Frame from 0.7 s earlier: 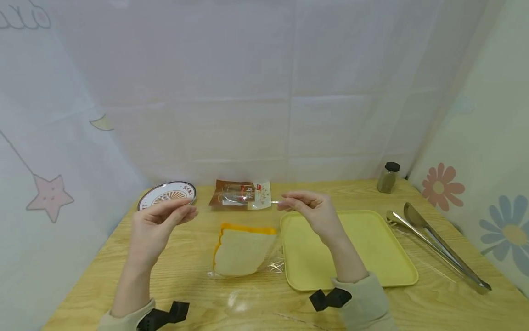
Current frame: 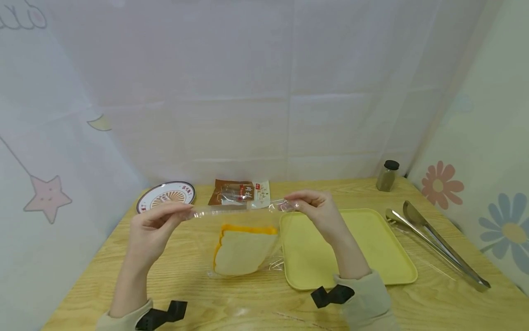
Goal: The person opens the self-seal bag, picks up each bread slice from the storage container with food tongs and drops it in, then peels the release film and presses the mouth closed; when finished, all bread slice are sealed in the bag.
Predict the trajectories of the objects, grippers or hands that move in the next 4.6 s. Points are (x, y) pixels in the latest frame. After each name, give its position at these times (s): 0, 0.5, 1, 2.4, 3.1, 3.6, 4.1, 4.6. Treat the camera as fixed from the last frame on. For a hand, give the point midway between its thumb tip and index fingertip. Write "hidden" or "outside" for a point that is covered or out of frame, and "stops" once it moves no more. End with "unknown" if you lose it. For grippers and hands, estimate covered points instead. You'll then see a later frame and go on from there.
left hand: (182, 213) (182, 217) (181, 218) (182, 211) (186, 209) (186, 208) (189, 208) (192, 209)
right hand: (281, 201) (283, 202) (280, 204) (273, 205) (273, 203) (273, 207) (275, 209) (257, 207)

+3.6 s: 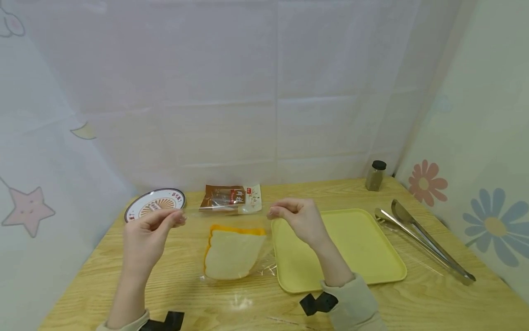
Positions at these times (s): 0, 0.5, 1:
right hand: (263, 210) (265, 212) (247, 210)

